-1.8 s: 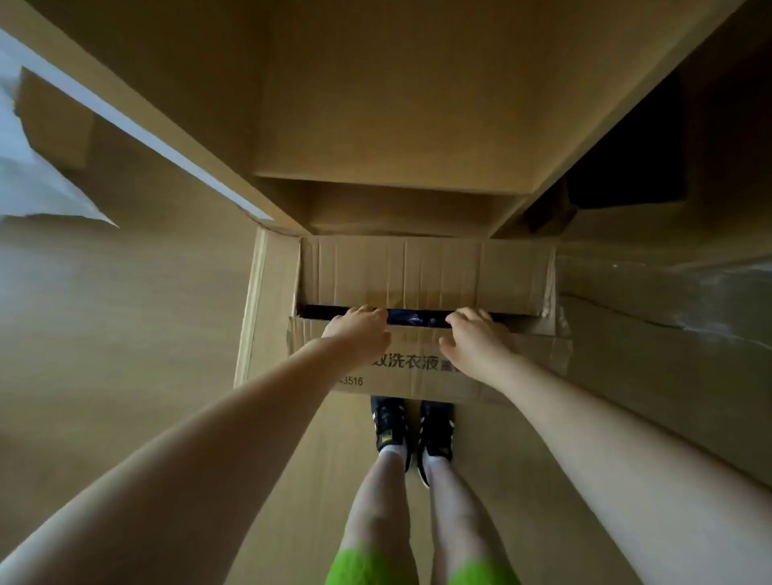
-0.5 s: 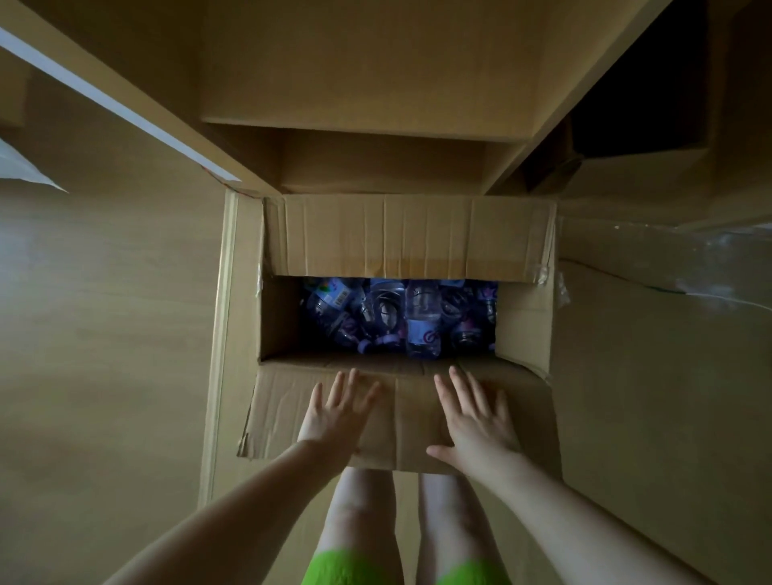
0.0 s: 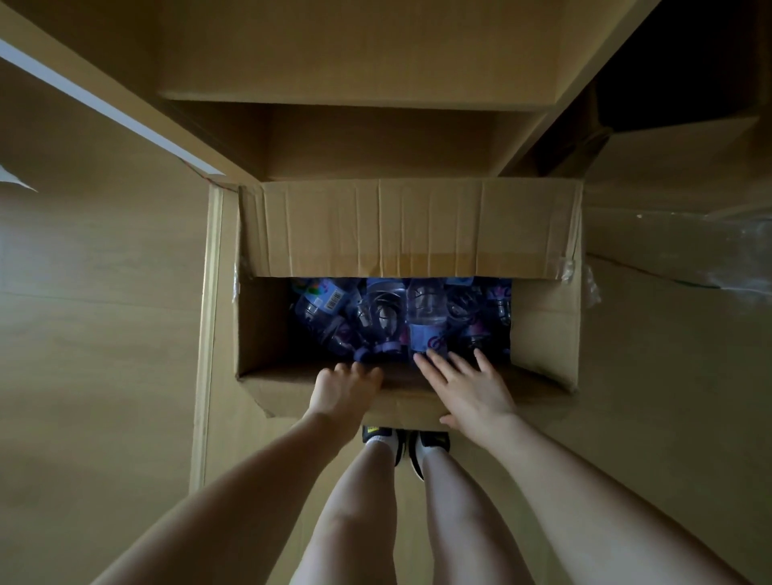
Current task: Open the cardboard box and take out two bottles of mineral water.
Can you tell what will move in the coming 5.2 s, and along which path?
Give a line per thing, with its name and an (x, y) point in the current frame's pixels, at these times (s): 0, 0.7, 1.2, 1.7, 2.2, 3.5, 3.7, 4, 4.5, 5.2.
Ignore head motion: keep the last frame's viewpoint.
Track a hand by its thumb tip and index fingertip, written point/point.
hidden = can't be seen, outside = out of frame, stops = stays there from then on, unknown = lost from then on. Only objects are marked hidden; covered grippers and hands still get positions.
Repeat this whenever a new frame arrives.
cardboard box: (407, 308) (410, 322) (411, 290) (412, 285) (404, 299) stops
water bottle with blue cap: hidden hidden (402, 224) (402, 224) (402, 224) (374, 265) (361, 272) (329, 294) (345, 289) (305, 285)
water bottle with blue cap: (426, 316) (426, 316) (426, 316) (426, 316) (426, 316) (426, 316) (426, 316) (426, 311) (426, 310) (406, 271)
left hand: (358, 400)/(368, 368) (356, 252)/(368, 274) (327, 142)/(304, 107) (357, 176)/(351, 100) (340, 267)/(346, 210) (394, 268)/(350, 279) (392, 283)/(355, 296) (352, 294)/(343, 304) (361, 295)/(351, 294) (334, 290)/(305, 292)
right hand: (437, 412)/(417, 344) (472, 241)/(454, 273) (439, 144)/(479, 78) (430, 153)/(453, 63) (435, 263)/(439, 206) (346, 322)/(386, 281) (338, 328)/(367, 292) (425, 336)/(432, 327) (407, 347)/(419, 324) (390, 283)/(401, 281)

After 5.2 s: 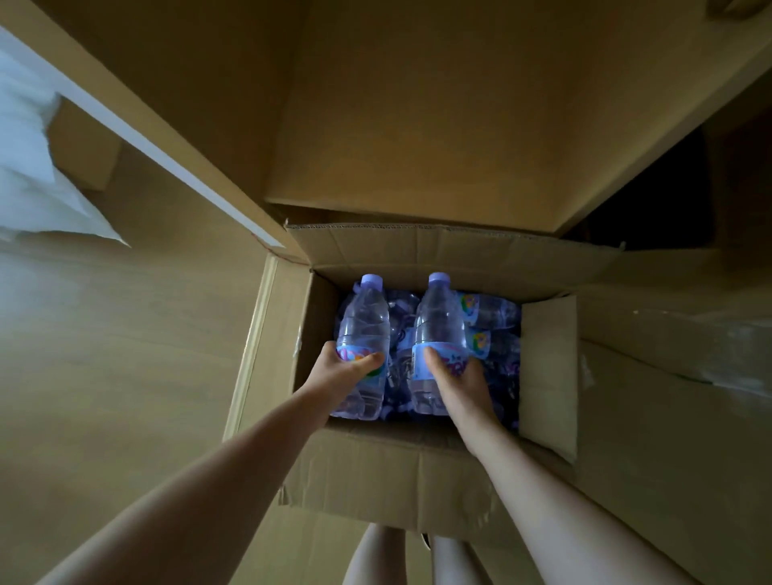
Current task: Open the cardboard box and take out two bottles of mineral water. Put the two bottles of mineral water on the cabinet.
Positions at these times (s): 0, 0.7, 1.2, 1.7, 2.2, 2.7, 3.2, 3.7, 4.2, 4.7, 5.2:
water bottle with blue cap: (363, 349) (77, 375) hidden hidden hidden hidden hidden outside outside outside outside
water bottle with blue cap: (438, 345) (203, 357) hidden hidden hidden hidden hidden hidden hidden hidden outside
left hand: (382, 354)/(358, 353) (167, 374)/(102, 376) outside unknown
right hand: (424, 352)/(432, 351) (239, 374)/(326, 324) outside unknown

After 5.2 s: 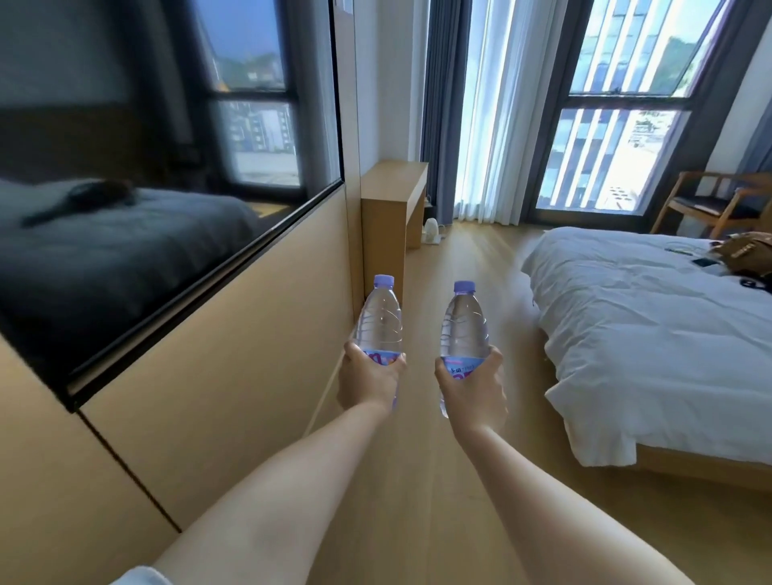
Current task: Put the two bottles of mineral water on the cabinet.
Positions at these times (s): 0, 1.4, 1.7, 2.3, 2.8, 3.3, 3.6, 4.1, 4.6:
water bottle with blue cap: (379, 341) (425, 165) (424, 152) (399, 150) (382, 154) (374, 155) (371, 155) (367, 165) (362, 166)
water bottle with blue cap: (463, 349) (453, 166) (448, 152) (419, 144) (394, 147) (376, 157) (374, 157) (372, 160) (368, 161)
left hand: (403, 351)/(364, 351) (431, 175)/(417, 173) (427, 163)/(416, 163) (402, 160)/(389, 161) (383, 164)/(374, 167) (372, 169)/(372, 171) (369, 171)/(369, 170) (368, 178)/(358, 177) (362, 179)/(352, 177)
right hand: (440, 357)/(484, 346) (444, 178)/(460, 176) (440, 166)/(451, 163) (411, 156)/(419, 154) (387, 161)/(390, 159) (373, 174)/(372, 171) (371, 174)/(369, 173) (371, 179)/(369, 176) (367, 179)/(362, 175)

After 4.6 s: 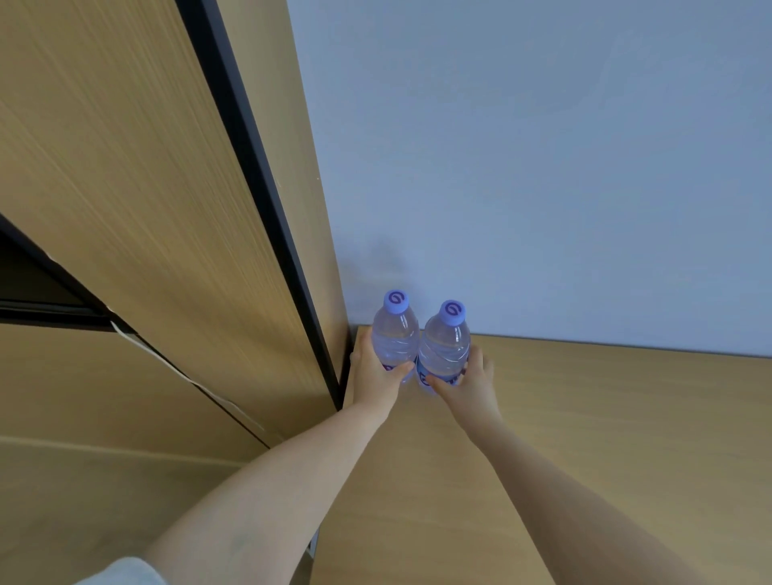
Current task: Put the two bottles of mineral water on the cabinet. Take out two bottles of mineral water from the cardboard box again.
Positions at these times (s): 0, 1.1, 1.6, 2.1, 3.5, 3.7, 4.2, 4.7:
water bottle with blue cap: (394, 338) (384, 307) (379, 311) (367, 323) hidden hidden hidden hidden
water bottle with blue cap: (444, 346) (429, 311) (427, 316) (414, 329) hidden hidden hidden hidden
left hand: (415, 361)/(386, 325) (404, 331)/(378, 303) (387, 344)/(382, 330) (252, 458)/(266, 443) outside outside outside outside
right hand: (425, 377)/(450, 353) (418, 342)/(432, 318) (430, 338)/(446, 320) (292, 425)/(306, 412) outside outside outside outside

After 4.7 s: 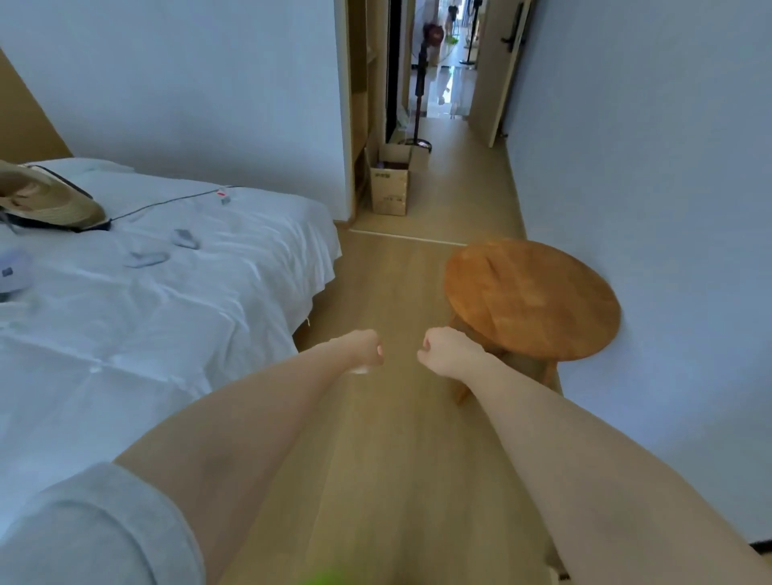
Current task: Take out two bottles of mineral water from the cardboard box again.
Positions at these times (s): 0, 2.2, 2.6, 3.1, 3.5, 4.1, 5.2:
water bottle with pink lettering: hidden hidden hidden hidden hidden (393, 136) (391, 162)

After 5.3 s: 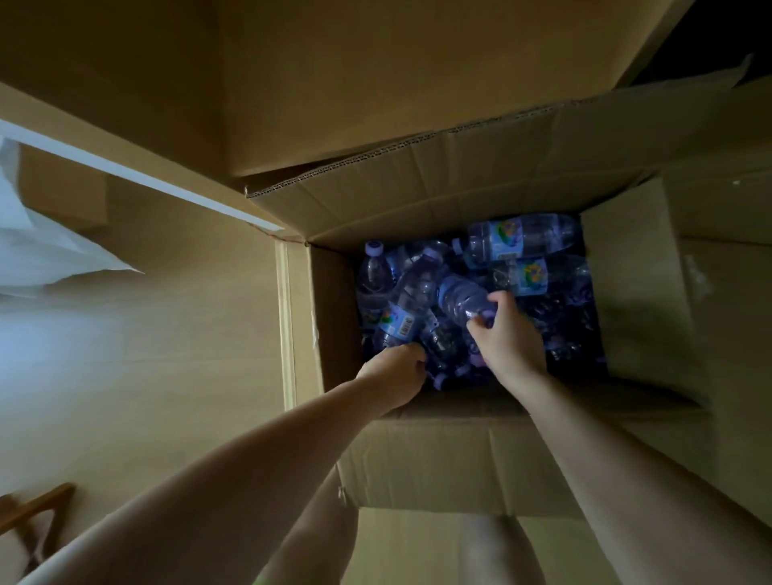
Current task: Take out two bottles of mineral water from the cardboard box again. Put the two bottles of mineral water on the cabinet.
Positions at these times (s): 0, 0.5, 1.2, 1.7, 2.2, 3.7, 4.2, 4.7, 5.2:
water bottle with pink lettering: (468, 304) (456, 334) (412, 326) (384, 300) (373, 282) (368, 295) (56, 392) outside outside
water bottle with pink lettering: (408, 302) (408, 302) (408, 302) (408, 302) (405, 289) (386, 332) hidden hidden hidden
left hand: (417, 362)/(425, 359) (470, 371)/(446, 297) (439, 309)/(424, 316) (405, 307)/(373, 285) (393, 289)/(362, 269) (402, 298)/(380, 260) outside/(69, 343) unknown
right hand: (472, 312)/(489, 298) (457, 263)/(497, 281) (424, 292)/(399, 310) (424, 321)/(423, 340) (391, 315)/(426, 317) (425, 301)/(427, 269) outside unknown

